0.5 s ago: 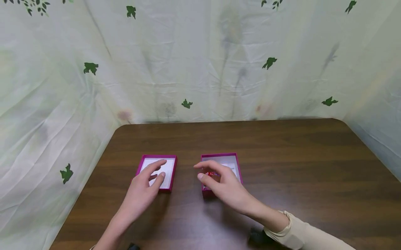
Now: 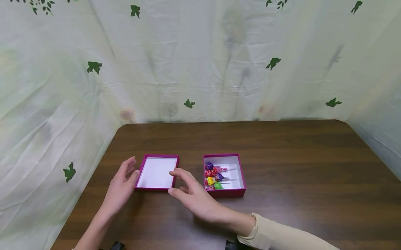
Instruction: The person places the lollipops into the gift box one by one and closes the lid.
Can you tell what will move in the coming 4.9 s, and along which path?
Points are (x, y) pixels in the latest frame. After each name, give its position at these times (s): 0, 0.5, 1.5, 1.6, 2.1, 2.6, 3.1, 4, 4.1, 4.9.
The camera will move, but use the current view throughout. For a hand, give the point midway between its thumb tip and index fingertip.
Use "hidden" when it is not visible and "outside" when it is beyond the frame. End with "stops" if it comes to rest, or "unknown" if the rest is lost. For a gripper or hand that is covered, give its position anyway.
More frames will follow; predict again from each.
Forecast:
square magenta gift box lid with white inside: (157, 173) (157, 173) (155, 175) (155, 175) (147, 176) (145, 172) (151, 166) (192, 163) (197, 164) (224, 154)
left hand: (133, 163) (134, 171) (133, 174) (131, 173) (124, 172) (120, 169) (123, 164) (162, 159) (168, 160) (195, 158)
right hand: (163, 179) (166, 175) (163, 182) (162, 182) (156, 185) (159, 180) (170, 170) (211, 161) (216, 160) (242, 154)

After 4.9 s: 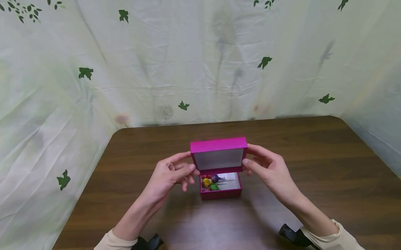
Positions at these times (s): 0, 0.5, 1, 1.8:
square magenta gift box lid with white inside: (219, 155) (219, 162) (221, 163) hidden

